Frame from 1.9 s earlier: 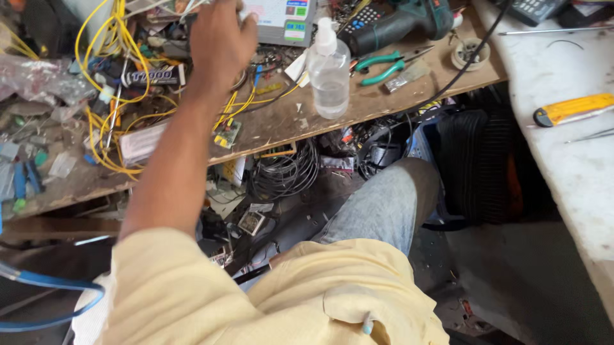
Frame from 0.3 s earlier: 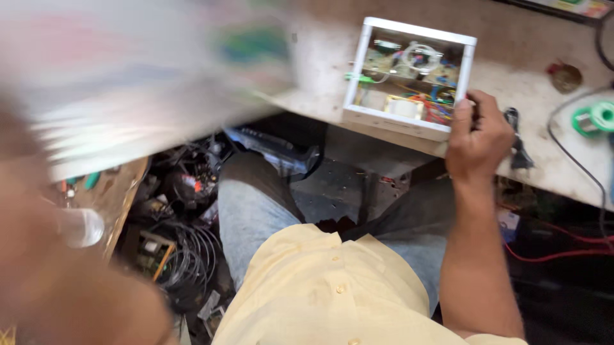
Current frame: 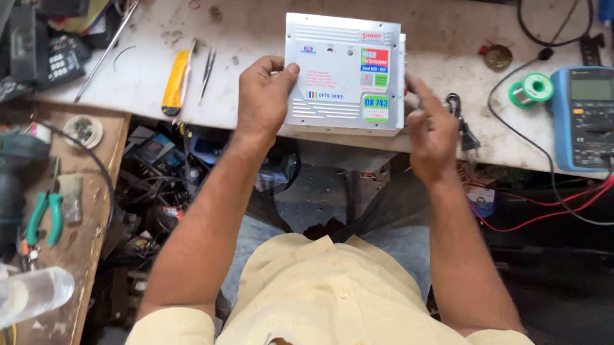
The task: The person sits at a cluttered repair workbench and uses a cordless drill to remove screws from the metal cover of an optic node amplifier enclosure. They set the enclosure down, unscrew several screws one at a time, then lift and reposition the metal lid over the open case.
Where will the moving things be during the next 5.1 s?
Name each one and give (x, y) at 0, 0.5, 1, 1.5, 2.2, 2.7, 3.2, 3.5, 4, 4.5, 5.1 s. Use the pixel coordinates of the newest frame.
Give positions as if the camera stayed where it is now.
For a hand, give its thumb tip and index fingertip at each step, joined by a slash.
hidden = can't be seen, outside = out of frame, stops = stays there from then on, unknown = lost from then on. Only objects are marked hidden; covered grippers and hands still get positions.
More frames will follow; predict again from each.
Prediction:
silver optic node lid with stickers: (342, 72) (349, 61) (345, 57) (343, 52) (336, 53) (344, 61) (344, 61) (344, 61) (335, 54) (346, 59) (358, 59)
metal amplifier enclosure base: (350, 132) (348, 114) (340, 113) (339, 107) (333, 110) (337, 113) (337, 113) (337, 113) (337, 109) (341, 113) (343, 112)
teal cordless drill: (11, 182) (11, 182) (11, 182) (11, 182) (11, 182) (11, 182) (11, 182) (11, 182) (11, 182) outside outside
blue digital multimeter: (585, 117) (585, 117) (585, 117) (585, 117) (585, 117) (585, 117) (564, 100) (569, 84) hidden hidden hidden
left hand: (282, 72)/(285, 74) (311, 92)/(281, 63) (313, 108)/(290, 57) (311, 99)/(290, 49) (296, 94)/(259, 38) (238, 97)/(231, 79) (258, 102)/(253, 80) (256, 103)/(248, 79) (195, 164)/(181, 132) outside outside
right hand: (412, 110)/(417, 76) (371, 118)/(408, 56) (368, 109)/(398, 53) (368, 105)/(397, 50) (356, 102)/(384, 49) (421, 143)/(434, 131) (542, 123)/(575, 94) (526, 110)/(561, 85) (368, 104)/(375, 98) (363, 119)/(368, 114) (359, 116)/(367, 115)

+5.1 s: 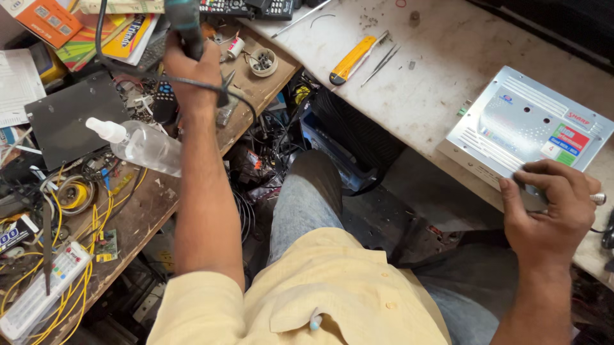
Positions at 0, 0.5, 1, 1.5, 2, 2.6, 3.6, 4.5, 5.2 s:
silver optic node lid with stickers: (531, 129) (515, 126) (515, 126) (515, 126) (515, 126) (515, 126) (515, 126) (502, 130) (507, 130)
metal amplifier enclosure base: (475, 168) (481, 178) (481, 178) (481, 178) (481, 178) (481, 178) (481, 178) (462, 180) (464, 180)
teal cordless drill: (187, 24) (203, 48) (224, 142) (220, 191) (196, 205) (239, 236) (338, 151) (424, 65) (496, 62)
thick black cable: (192, 82) (200, 106) (207, 77) (146, 147) stops
small metal screw: hidden hidden hidden hidden hidden (343, 192) (484, 159) (504, 96) hidden
left hand: (210, 43)/(196, 35) (232, 61)/(227, 66) (234, 154)/(226, 139) (211, 177)/(200, 164) (193, 198)/(184, 179) (248, 257)/(255, 228) (358, 180)/(363, 124) (444, 87)/(441, 24) (509, 77)/(503, 34)
right hand: (508, 183)/(520, 186) (256, 167)/(265, 123) (279, 72)/(277, 61) outside outside (362, 183)/(357, 179) (494, 166)/(512, 126) (472, 176)/(520, 85) (473, 175)/(526, 87)

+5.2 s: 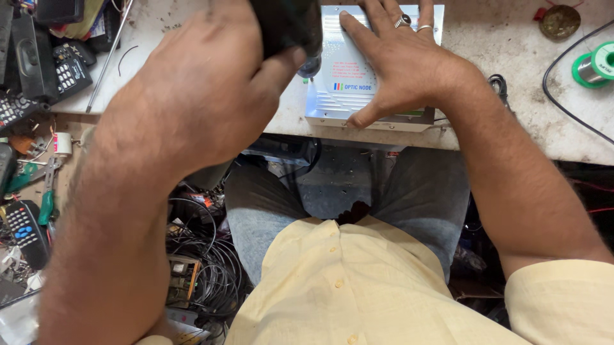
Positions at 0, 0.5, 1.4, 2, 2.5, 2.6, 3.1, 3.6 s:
metal amplifier enclosure base: (369, 125) (371, 124) (316, 119) stops
teal cordless drill: (288, 29) (285, 23) (112, 180) (125, 218) (81, 210) (71, 210) (168, 206) (187, 202)
small metal screw: hidden hidden hidden hidden hidden hidden (284, 130) (317, 135)
left hand: (287, 59)/(250, 13) (278, 39)/(261, 26) (158, 196)/(70, 182) (150, 238)/(96, 217) (115, 228)/(59, 202) (108, 228)/(50, 198) (192, 234)/(143, 184) (215, 236)/(158, 182)
right hand: (360, 133)/(352, 17) (361, 130)/(351, 16) (258, 69)/(254, 34) (156, 26)/(159, 17) outside/(119, 1) (133, 42)/(136, 29) (298, 128)/(294, 126) (328, 132)/(323, 132)

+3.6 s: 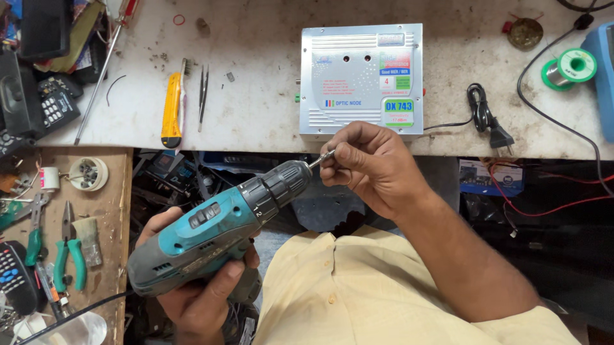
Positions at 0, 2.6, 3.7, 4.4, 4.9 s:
metal amplifier enclosure base: (321, 138) (369, 134) hidden (352, 140) (352, 140)
teal cordless drill: (206, 230) hidden (67, 230) (228, 239) (219, 243)
small metal screw: hidden hidden hidden (356, 178) (323, 172)
right hand: (344, 148)/(338, 148) (403, 49)/(429, 0) (113, 48)/(119, 41) (365, 178)/(357, 173) (301, 110)/(312, 106)

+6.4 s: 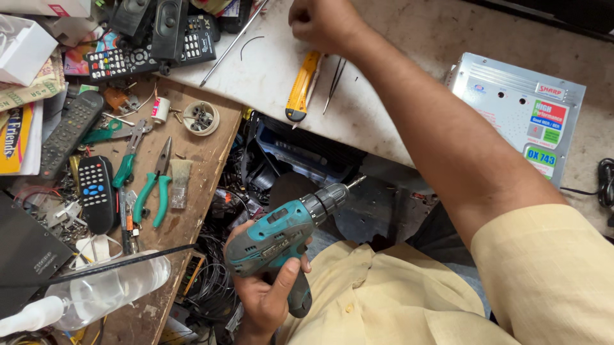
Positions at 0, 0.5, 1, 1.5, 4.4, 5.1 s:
teal cordless drill: (276, 235) (288, 228) (389, 210) (481, 215) (574, 170) (506, 173)
small metal screw: hidden hidden (555, 128) (589, 178) hidden hidden
small metal screw: hidden hidden (496, 137) (496, 137) (506, 138) (561, 140)
left hand: (294, 261)/(256, 221) (302, 257)/(266, 212) (403, 250)/(365, 184) (486, 255)/(462, 188) outside (506, 226)/(464, 148)
right hand: (299, 28)/(298, 27) (493, 123)/(495, 112) (554, 134)/(557, 129) (610, 176)/(588, 171) (536, 154)/(543, 147) outside/(606, 156)

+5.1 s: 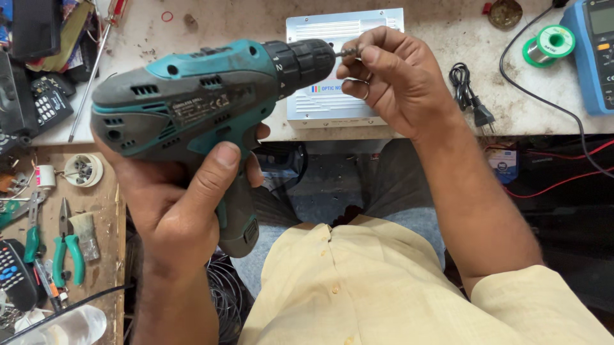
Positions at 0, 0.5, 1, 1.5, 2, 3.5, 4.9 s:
silver optic node lid with stickers: (341, 67) (341, 67) (349, 63) (350, 61) (353, 60) (326, 58) (326, 58)
metal amplifier enclosure base: (336, 124) (336, 124) (334, 123) (335, 123) (335, 123) (277, 34) (277, 34)
teal cordless drill: (197, 101) (213, 107) (249, 74) (272, 66) (282, 60) (168, 243) (199, 222)
small metal screw: (356, 51) (360, 65) hidden hidden hidden hidden hidden
left hand: (225, 148)/(139, 93) (245, 154)/(160, 99) (259, 117)/(177, 1) (275, 108)/(198, 3) (287, 110)/outside (192, 261)/(141, 250) (226, 245)/(169, 222)
right hand: (373, 54)/(365, 50) (373, 63)/(365, 64) (334, 99)/(308, 91) (341, 94)/(311, 101) (348, 75)/(305, 93) (130, 41)/(124, 41) (332, 72)/(326, 62)

